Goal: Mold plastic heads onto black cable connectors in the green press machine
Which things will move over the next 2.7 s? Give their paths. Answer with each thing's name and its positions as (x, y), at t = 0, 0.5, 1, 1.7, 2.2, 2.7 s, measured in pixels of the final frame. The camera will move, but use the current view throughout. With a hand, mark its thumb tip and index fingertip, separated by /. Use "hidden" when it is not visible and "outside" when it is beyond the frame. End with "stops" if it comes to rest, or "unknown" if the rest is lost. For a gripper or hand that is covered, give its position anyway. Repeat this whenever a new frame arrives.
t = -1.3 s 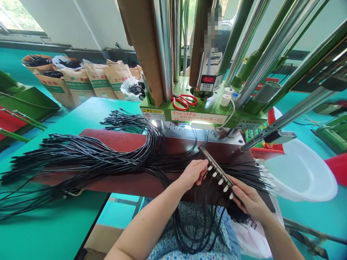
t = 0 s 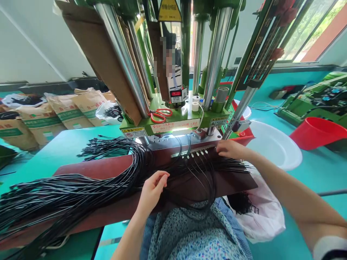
left hand: (168, 175)/(170, 176) (173, 163)/(173, 164) (167, 159)/(167, 159) (182, 136)/(182, 136) stops
right hand: (219, 155)/(216, 153) (235, 162)/(233, 163) (239, 164)/(237, 165) (213, 156)/(211, 152) stops

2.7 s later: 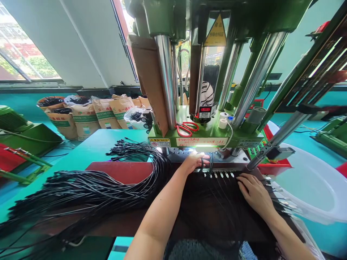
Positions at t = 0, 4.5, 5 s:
bunch of black cables with molded heads: (206, 164) (204, 193) (101, 149)
left hand: (205, 154)/(206, 152) (216, 212)/(213, 221) (106, 139)/(112, 142)

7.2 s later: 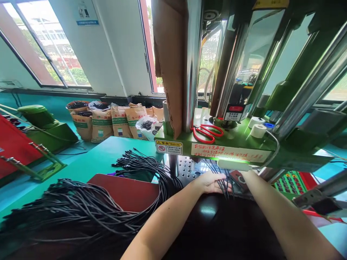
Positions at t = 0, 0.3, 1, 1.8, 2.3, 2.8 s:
left hand: (225, 174)/(226, 178) (206, 163)/(206, 164) (212, 163)/(208, 162) (215, 166)/(215, 166) (214, 164)/(213, 164) (217, 168)/(214, 159)

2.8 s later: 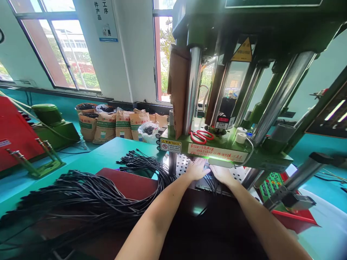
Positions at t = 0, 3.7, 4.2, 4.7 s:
bunch of black cables with metal connectors: (212, 185) (220, 210) stops
right hand: (211, 165)/(210, 165) outside outside outside

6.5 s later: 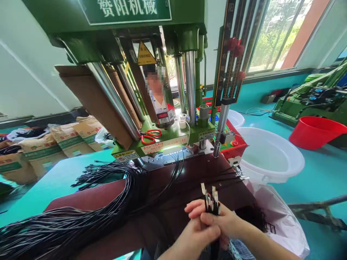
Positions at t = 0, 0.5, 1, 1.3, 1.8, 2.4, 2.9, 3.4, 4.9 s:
slotted metal jig bar: hidden hidden hidden hidden hidden (195, 166) (208, 174) (203, 173) (204, 174)
bunch of black cables with metal connectors: (213, 209) (211, 207) (213, 205) (217, 213) (209, 206) (195, 201) (207, 208) (204, 209) (203, 210)
left hand: (222, 231)/(222, 221) (217, 207)/(221, 216) (215, 190)/(216, 200) (223, 196)/(225, 208) (213, 190)/(214, 197) (197, 186)/(194, 191) (215, 189)/(210, 192) (207, 185)/(204, 191) (203, 183)/(202, 185)
right hand: (204, 213)/(194, 216) (212, 178)/(205, 174) (212, 199)/(201, 178) (213, 171)/(200, 160) (193, 169)/(185, 173) (206, 173)/(204, 174) (215, 181)/(209, 181) (212, 186)/(207, 180) (214, 186)/(209, 178)

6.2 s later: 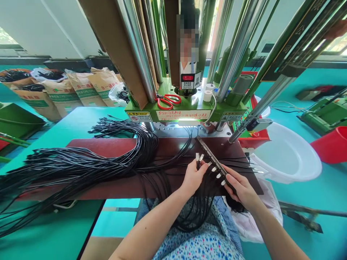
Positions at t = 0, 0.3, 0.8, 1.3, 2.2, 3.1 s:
left hand: (208, 163)/(204, 166) (207, 164)/(203, 167) (198, 157)/(200, 164) (205, 163)/(201, 174) (200, 161)/(195, 178) (198, 158)/(188, 173)

